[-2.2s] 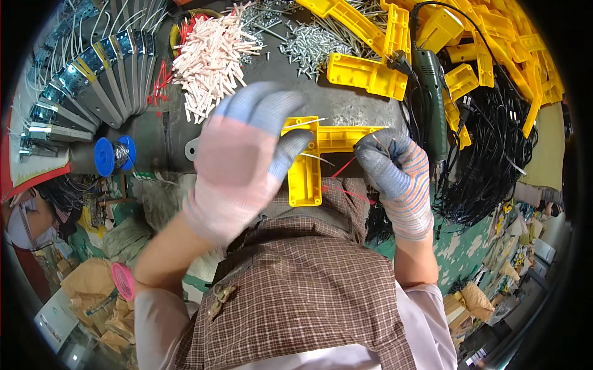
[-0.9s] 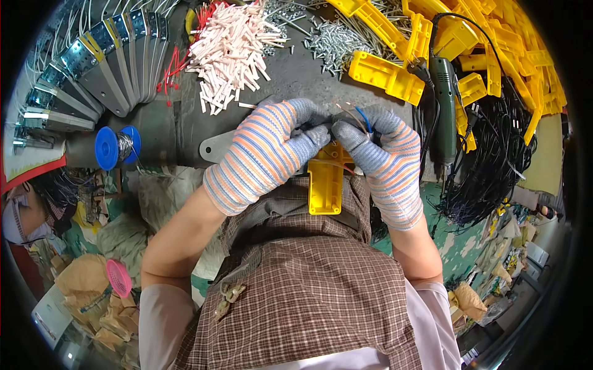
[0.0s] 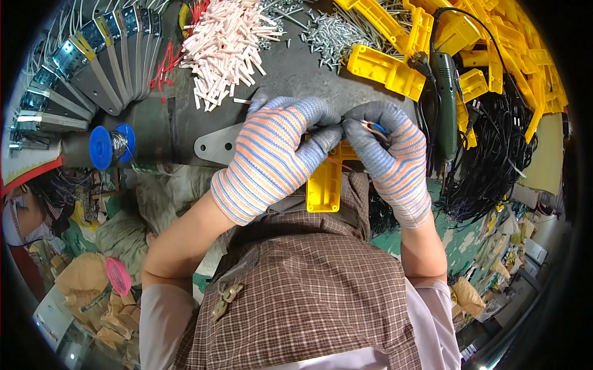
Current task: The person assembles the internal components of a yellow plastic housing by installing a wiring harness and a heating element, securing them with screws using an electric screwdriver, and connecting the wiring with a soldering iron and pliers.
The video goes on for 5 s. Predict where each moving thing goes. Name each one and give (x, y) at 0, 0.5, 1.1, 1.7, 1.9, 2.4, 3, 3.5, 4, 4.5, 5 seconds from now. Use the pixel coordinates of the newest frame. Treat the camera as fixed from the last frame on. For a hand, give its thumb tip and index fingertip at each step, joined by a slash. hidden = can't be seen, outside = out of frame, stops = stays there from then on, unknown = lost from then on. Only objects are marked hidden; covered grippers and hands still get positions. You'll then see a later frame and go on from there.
yellow T-shaped housing with metal heating plate: (325, 163) (318, 152) (318, 159) (321, 160) (321, 162) (317, 162) (318, 161) (318, 161) (318, 160) (316, 145) (318, 143)
black power cord with blue and brown wires: (382, 135) (369, 122) (351, 121) (357, 124) (360, 126) (336, 135) (335, 133) (334, 128) (330, 127) (375, 120) (365, 123)
left hand: (329, 136)/(328, 122) (316, 130)/(307, 122) (322, 133)/(318, 125) (315, 133)/(316, 120) (314, 137)/(318, 118) (320, 132)/(311, 122) (314, 144)/(314, 130) (314, 136)/(311, 123) (318, 130)/(311, 119) (318, 118)/(312, 109) (318, 160)/(317, 123)
right hand: (346, 135)/(346, 122) (358, 133)/(363, 119) (339, 127)/(335, 125) (332, 133)/(331, 125) (333, 130)/(335, 125) (338, 143)/(335, 122) (347, 147)/(339, 128) (339, 142)/(335, 117) (337, 137)/(339, 118) (399, 135)/(393, 111) (348, 156)/(349, 142)

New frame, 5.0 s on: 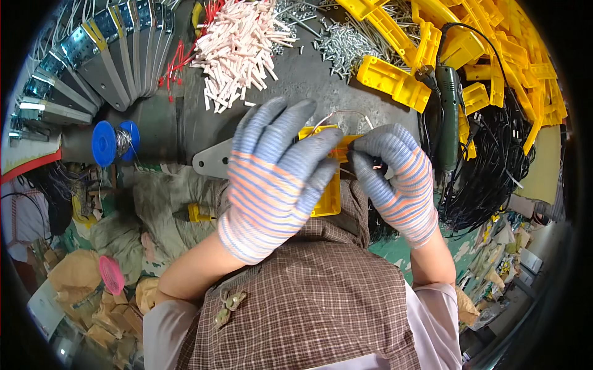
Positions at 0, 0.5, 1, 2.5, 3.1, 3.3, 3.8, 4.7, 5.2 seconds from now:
yellow T-shaped housing with metal heating plate: (329, 150) (330, 157) (333, 149) (330, 160) (330, 160) (330, 160) (331, 151) (328, 163) (336, 152)
black power cord with blue and brown wires: (373, 132) (365, 127) (377, 132) (360, 130) (364, 132) (366, 133) (351, 146) (347, 140) (361, 183)
left hand: (327, 166)/(329, 131) (320, 154)/(315, 144) (333, 171)/(326, 154) (336, 158)/(331, 142) (330, 161)/(330, 145) (331, 159)/(328, 146) (333, 162)/(334, 150) (332, 154)/(329, 140) (333, 159)/(330, 145)
right hand: (355, 164)/(358, 150) (349, 178)/(347, 156) (374, 152)/(376, 148) (350, 161)/(347, 147) (348, 164)/(350, 154) (350, 165)/(352, 151) (355, 180)/(351, 162) (349, 159)/(347, 138) (375, 204)/(381, 190)

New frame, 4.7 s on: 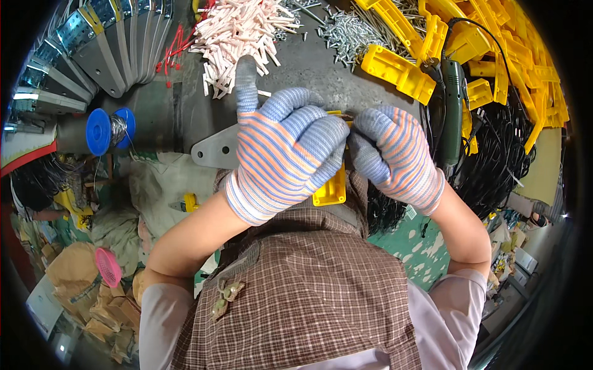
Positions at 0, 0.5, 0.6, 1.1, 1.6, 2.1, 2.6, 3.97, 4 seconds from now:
yellow T-shaped housing with metal heating plate: (332, 153) (340, 141) (345, 139) (314, 135) (305, 135) stops
black power cord with blue and brown wires: (352, 129) (365, 175) (370, 176) (391, 121) (384, 131) stops
strand of solder wire: hidden hidden hidden hidden hidden (118, 145) (172, 169) (295, 191) (298, 189)
left hand: (335, 144)/(332, 129) (336, 148)/(334, 134) (336, 150)/(333, 136) (304, 134)/(307, 122) (273, 161)/(250, 139) (121, 164)/(112, 164) (192, 201)/(204, 192) (285, 211)/(282, 190) (283, 207)/(280, 190)
right hand: (352, 150)/(350, 127) (376, 196)/(383, 183) (375, 191)/(383, 180) (389, 144)/(399, 131) (393, 151)/(406, 130) (378, 177)/(376, 171) (227, 232)/(213, 203) (350, 195)/(352, 182) (353, 185)/(356, 172)

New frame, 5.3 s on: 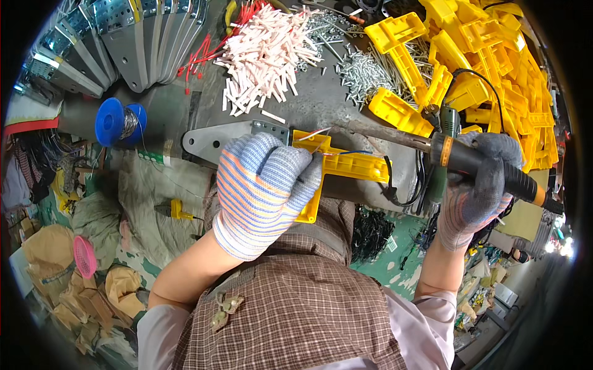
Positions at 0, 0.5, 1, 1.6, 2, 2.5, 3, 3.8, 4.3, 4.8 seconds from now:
yellow T-shaped housing with metal heating plate: (322, 161) (322, 161) (322, 161) (312, 161) (310, 160) (310, 160) (310, 160) (310, 160) (295, 179) (310, 168)
black power cord with blue and brown wires: (387, 163) (387, 163) (387, 163) (387, 163) (387, 163) (387, 163) (387, 163) (387, 163) (399, 171) (407, 176)
strand of solder wire: (322, 144) (326, 146) (324, 145) (324, 167) (326, 166) (328, 168) (167, 98) (215, 116) stops
black and orange soldering iron: (459, 156) (456, 158) (457, 157) (457, 191) (457, 191) (454, 199) (466, 60) outside hidden hidden
left hand: (313, 167)/(301, 161) (317, 169)/(310, 161) (314, 168)/(307, 158) (312, 198)/(307, 184) (313, 193)/(310, 181) (315, 191)/(311, 184) (160, 118)/(153, 108) (172, 133)/(173, 116) (377, 169)/(362, 156) (328, 153)/(327, 146)
right hand: (485, 159)/(491, 141) (493, 165)/(491, 143) (493, 164)/(488, 139) (488, 211)/(504, 172) (481, 211)/(503, 173) (488, 218)/(497, 182) (478, 72)/(480, 60) (413, 137)/(416, 120) (387, 177)/(400, 165) (400, 184)/(403, 173)

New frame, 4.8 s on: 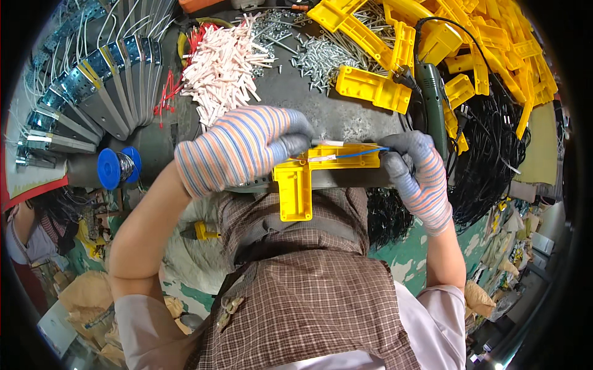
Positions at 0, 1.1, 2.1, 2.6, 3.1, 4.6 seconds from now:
black power cord with blue and brown wires: (389, 149) (357, 143) (340, 136) (336, 131) (323, 132) (335, 142)
left hand: (302, 147)/(303, 140) (306, 144)/(308, 126) (303, 138)/(310, 129) (290, 130)/(304, 116) (284, 155)/(292, 115) (301, 147)/(293, 131)
right hand: (386, 159)/(388, 147) (350, 148)/(351, 133) (314, 166)/(323, 154) (304, 157)/(308, 145) (305, 154)/(317, 140) (324, 168)/(332, 157)

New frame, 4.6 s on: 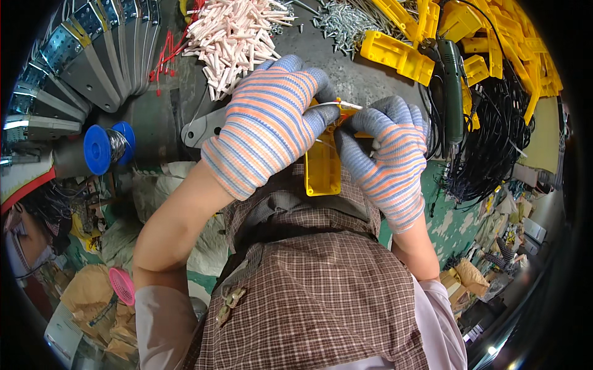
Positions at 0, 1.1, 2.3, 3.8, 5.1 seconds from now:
yellow T-shaped housing with metal heating plate: (324, 139) (321, 142) (325, 129) (328, 134) (314, 109)
black power cord with blue and brown wires: (361, 109) (366, 103) (386, 153) stops
left hand: (325, 113)/(315, 95) (327, 103)/(313, 87) (322, 109)/(303, 92) (321, 104)/(311, 88) (456, 216)/(457, 189)
right hand: (349, 137)/(358, 125) (346, 133)/(350, 117) outside (518, 191)/(455, 181) (342, 110)/(342, 95)

